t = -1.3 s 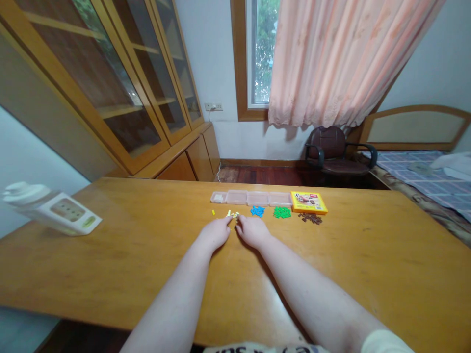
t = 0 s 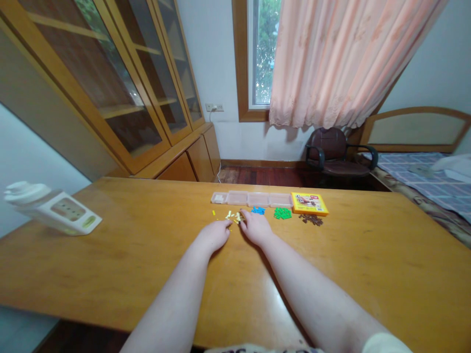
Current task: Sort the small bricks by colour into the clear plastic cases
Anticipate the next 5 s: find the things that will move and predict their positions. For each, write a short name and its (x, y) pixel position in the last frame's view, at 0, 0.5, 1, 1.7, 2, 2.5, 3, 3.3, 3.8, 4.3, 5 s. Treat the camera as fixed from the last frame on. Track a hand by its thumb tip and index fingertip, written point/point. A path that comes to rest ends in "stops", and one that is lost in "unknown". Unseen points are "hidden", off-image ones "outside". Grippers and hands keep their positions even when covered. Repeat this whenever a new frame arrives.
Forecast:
bunch of small bright yellow bricks: (213, 213) (213, 213) (213, 213) (213, 213) (213, 213) (217, 224) (214, 216) (213, 212) stops
left hand: (226, 230)/(233, 224) (228, 229)/(234, 221) (228, 231)/(236, 223) (220, 229)/(224, 230) (217, 228)/(221, 227) (243, 247)/(232, 230) (228, 226)/(216, 212) (232, 232)/(221, 216) (228, 225)/(219, 210) (235, 226)/(232, 211) (232, 225)/(232, 211)
right hand: (241, 221)/(241, 211) (239, 221)/(240, 211) (240, 220)/(242, 213) (238, 236)/(244, 237) (225, 248)/(229, 229) (241, 221)/(240, 212) (241, 220)/(240, 215) (241, 222)/(240, 216) (234, 229)/(236, 227) (238, 229)/(239, 220) (236, 228)/(235, 220)

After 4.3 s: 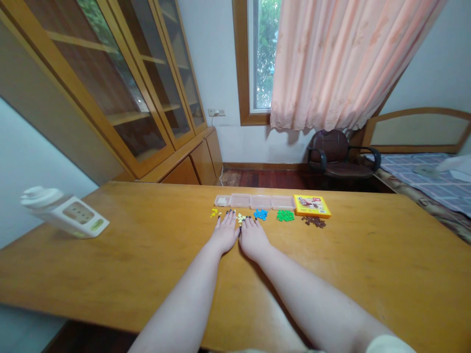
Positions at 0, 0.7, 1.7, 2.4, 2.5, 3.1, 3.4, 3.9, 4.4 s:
left hand: (238, 228)/(235, 213) (235, 227)/(235, 214) (235, 225)/(233, 212) (233, 236)/(234, 225) (233, 236)/(233, 225) (232, 229)/(234, 216) (233, 229)/(236, 217) (234, 224)/(235, 211) (238, 228)/(242, 218)

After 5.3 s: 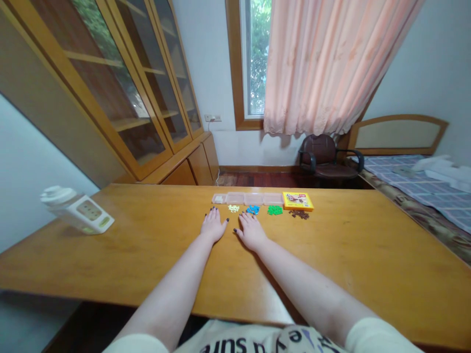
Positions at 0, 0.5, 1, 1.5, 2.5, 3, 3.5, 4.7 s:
small clear plastic case with white label: (219, 198) (219, 198) (221, 196) (215, 202) (256, 220) (263, 216) (262, 217) (266, 215)
bunch of small bright yellow bricks: (240, 221) (258, 230) (260, 234) stops
left hand: (227, 220)/(218, 211) (271, 261)/(264, 236) (228, 210)/(227, 199) (218, 212)/(219, 201) (254, 226)/(254, 214) (260, 219)/(258, 208) (259, 216)/(260, 213) (261, 219)/(258, 209)
right hand: (237, 229)/(239, 216) (271, 222)/(261, 216) (272, 220)/(267, 219) (272, 220)/(266, 220) (271, 218)/(268, 211) (264, 222)/(263, 210) (266, 219)/(265, 210) (276, 211)/(278, 210)

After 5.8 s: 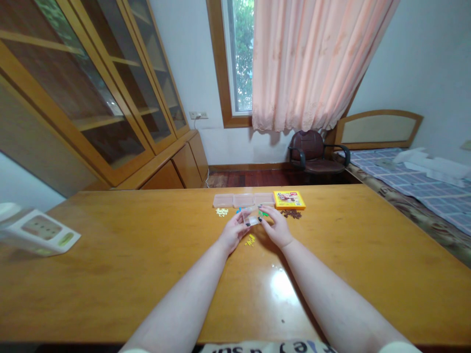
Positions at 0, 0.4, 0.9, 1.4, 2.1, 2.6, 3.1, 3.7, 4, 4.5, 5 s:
left hand: (251, 227)/(250, 212) (252, 227)/(251, 212) (252, 224)/(245, 205) (248, 224)/(245, 211) (242, 226)/(244, 221) (240, 226)/(241, 220) (241, 226)/(240, 223) (241, 227)/(241, 227) stops
right hand: (262, 219)/(258, 209) (261, 220)/(259, 204) (261, 219)/(259, 204) (261, 219)/(256, 211) (260, 223)/(256, 219) (258, 237)/(251, 236) (256, 240)/(252, 236) (256, 233)/(256, 229) (256, 232)/(254, 229) (251, 240)/(247, 239) (253, 238)/(252, 240)

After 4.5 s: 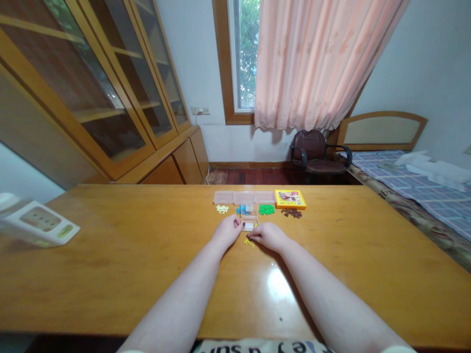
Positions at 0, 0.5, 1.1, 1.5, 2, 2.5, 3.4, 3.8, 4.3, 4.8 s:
right hand: (250, 238)/(247, 237) (252, 236)/(252, 238) (253, 234)/(251, 236) (252, 237)/(251, 239) (255, 232)/(252, 232) (255, 246)/(250, 244) (258, 225)/(256, 224) (253, 246)/(249, 244) (253, 242)/(249, 244) (258, 225)/(255, 223)

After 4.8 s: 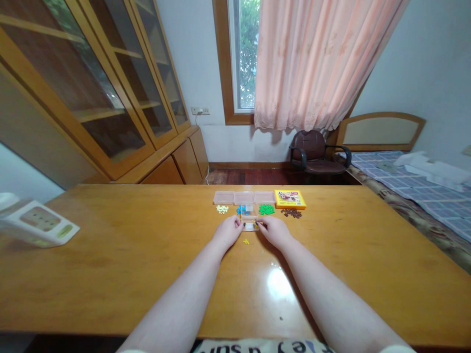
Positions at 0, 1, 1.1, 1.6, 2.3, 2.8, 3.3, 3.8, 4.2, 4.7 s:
bunch of small bright yellow bricks: (246, 241) (247, 241) (248, 239) (256, 223) stops
right hand: (258, 225)/(255, 224) (248, 243)/(249, 245) (249, 240)/(251, 244) (258, 222)/(255, 220) (253, 241)/(253, 244) (254, 232)/(254, 233) (253, 238)/(252, 240) (253, 238)/(251, 238) (254, 233)/(253, 234) (247, 242)/(244, 242)

